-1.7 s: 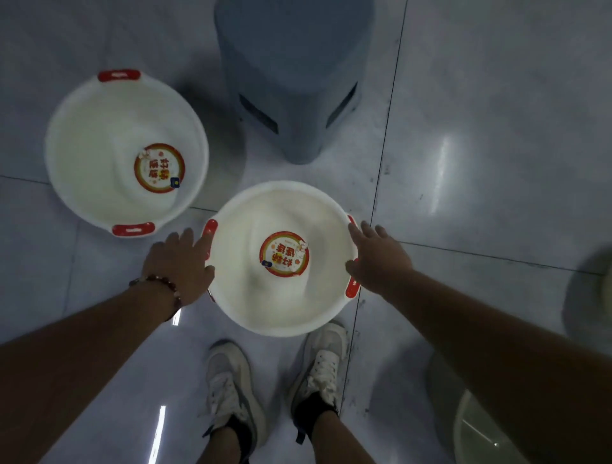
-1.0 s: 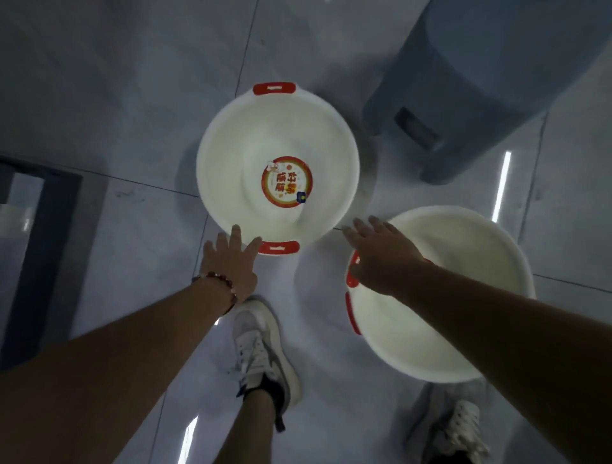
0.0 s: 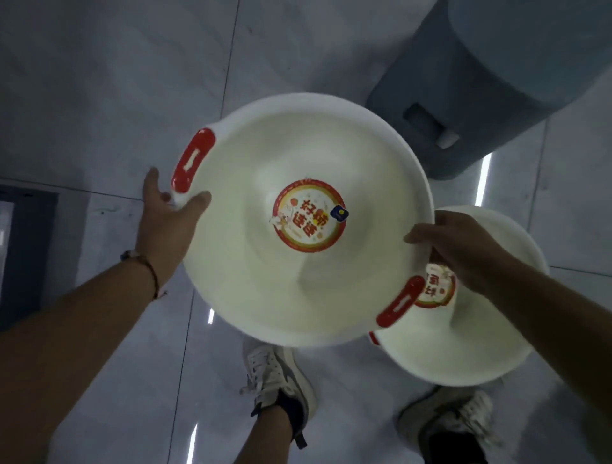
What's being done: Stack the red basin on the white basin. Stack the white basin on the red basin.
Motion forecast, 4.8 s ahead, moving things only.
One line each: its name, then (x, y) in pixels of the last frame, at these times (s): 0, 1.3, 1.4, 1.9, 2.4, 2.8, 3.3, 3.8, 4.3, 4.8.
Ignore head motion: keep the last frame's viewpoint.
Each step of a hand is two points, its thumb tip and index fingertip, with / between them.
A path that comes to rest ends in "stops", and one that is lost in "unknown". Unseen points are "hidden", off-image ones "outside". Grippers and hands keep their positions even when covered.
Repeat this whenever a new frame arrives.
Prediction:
white basin with red handles: (308, 220) (498, 329) stops
left hand: (209, 194)/(167, 167) outside unknown
right hand: (402, 234)/(405, 227) outside unknown

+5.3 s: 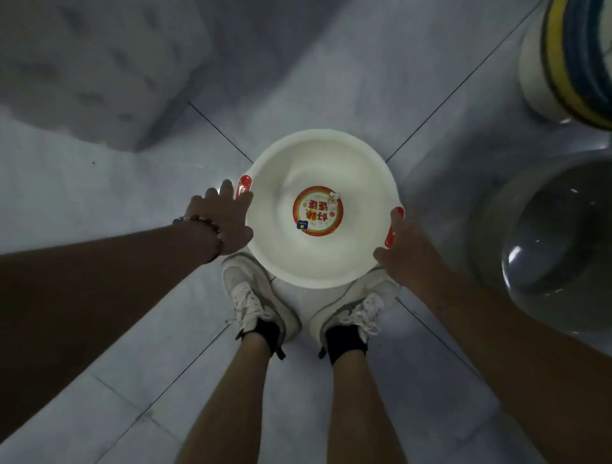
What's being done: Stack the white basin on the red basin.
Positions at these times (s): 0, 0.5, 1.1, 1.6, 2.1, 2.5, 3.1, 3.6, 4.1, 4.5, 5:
white basin with red handles: (321, 208) (320, 210) outside hidden hidden hidden hidden outside outside outside outside
left hand: (248, 226)/(245, 185) (261, 207)/(246, 208) unknown
right hand: (374, 252)/(389, 217) (372, 237)/(378, 240) unknown

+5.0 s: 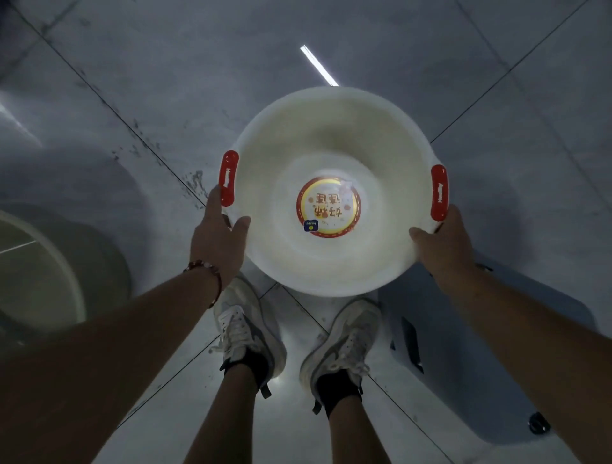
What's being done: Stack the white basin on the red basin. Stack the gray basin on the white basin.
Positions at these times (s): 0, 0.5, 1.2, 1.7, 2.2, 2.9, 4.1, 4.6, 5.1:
white basin with red handles: (333, 191) (319, 176) (319, 176) (319, 176) (319, 176) (319, 176) hidden hidden hidden
stack of gray basins: (48, 277) (48, 277) (48, 277) (48, 277) (13, 304) hidden hidden hidden hidden
left hand: (245, 214)/(220, 184) (228, 248)/(212, 206) outside outside outside unknown
right hand: (412, 230)/(433, 212) (381, 232)/(402, 188) (16, 356)/(15, 277) (4, 327)/(44, 269) (21, 297)/(32, 290) unknown

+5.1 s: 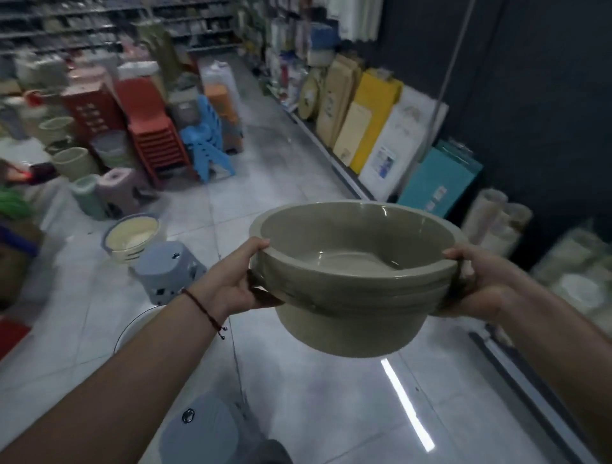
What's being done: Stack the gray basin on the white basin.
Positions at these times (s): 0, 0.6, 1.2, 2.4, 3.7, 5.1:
stack of gray basins: (356, 273) (305, 169) (301, 116) (271, 58) (252, 40) (239, 28)
left hand: (276, 243)/(275, 267) (255, 150)/(258, 174) (268, 96)/(265, 117) (249, 42)/(245, 59) (235, 33)/(235, 44) (226, 27)/(227, 32)
right hand: (436, 261)/(429, 273) (339, 136)/(348, 140) (332, 93)/(337, 100) (288, 41)/(292, 52) (263, 30)/(265, 38) (247, 22)/(247, 25)

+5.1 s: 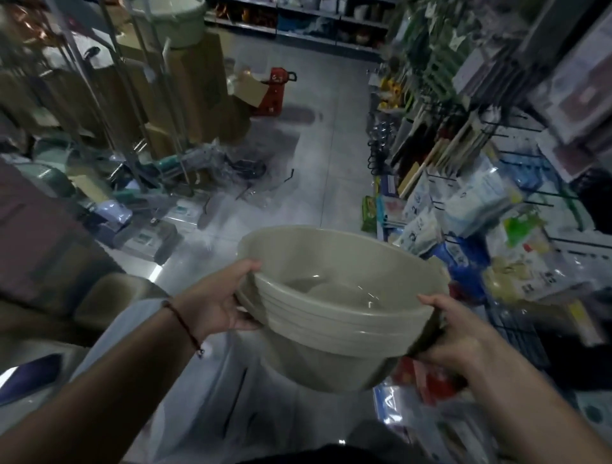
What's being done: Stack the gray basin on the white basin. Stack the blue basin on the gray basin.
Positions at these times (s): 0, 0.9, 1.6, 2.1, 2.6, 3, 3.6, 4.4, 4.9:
stack of gray basins: (339, 304) (243, 158) (187, 225) (208, 267) (189, 242) hidden hidden hidden hidden
left hand: (264, 266)/(268, 278) (198, 183)/(201, 202) (187, 250)/(189, 257) (225, 284)/(222, 288) (165, 262)/(142, 274) outside outside unknown
right hand: (408, 299)/(399, 299) (269, 140)/(269, 146) (221, 207)/(218, 214) (238, 246)/(235, 248) (170, 220)/(164, 217) outside outside outside unknown

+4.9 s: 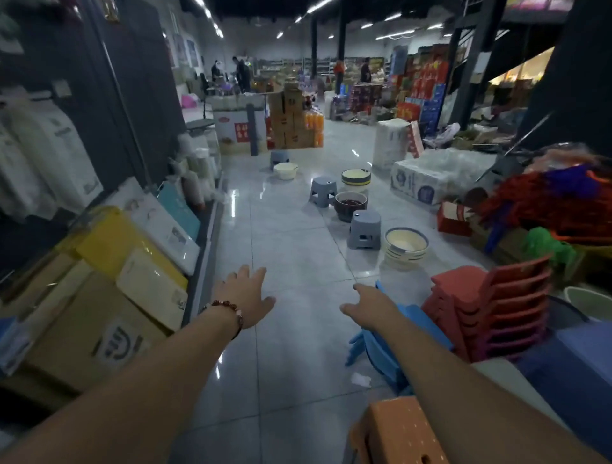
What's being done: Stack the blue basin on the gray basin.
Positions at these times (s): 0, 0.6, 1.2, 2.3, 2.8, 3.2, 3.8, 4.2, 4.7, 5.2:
left hand: (275, 294)/(263, 265) (248, 214)/(242, 200) (255, 164)/(253, 154) (255, 134)/(254, 129) (274, 127)/(274, 123) (278, 130)/(278, 127) (294, 125)/(297, 123) (310, 123)/(314, 122) (331, 127)/(336, 127) (344, 138)/(349, 140)
right hand: (339, 305)/(354, 284) (293, 213)/(305, 204) (280, 167)/(286, 161) (276, 136)/(281, 137) (293, 134)/(297, 134) (294, 137)/(297, 141) (306, 131)/(313, 131) (319, 131)/(326, 132) (333, 133)/(340, 134) (345, 142)/(351, 145)

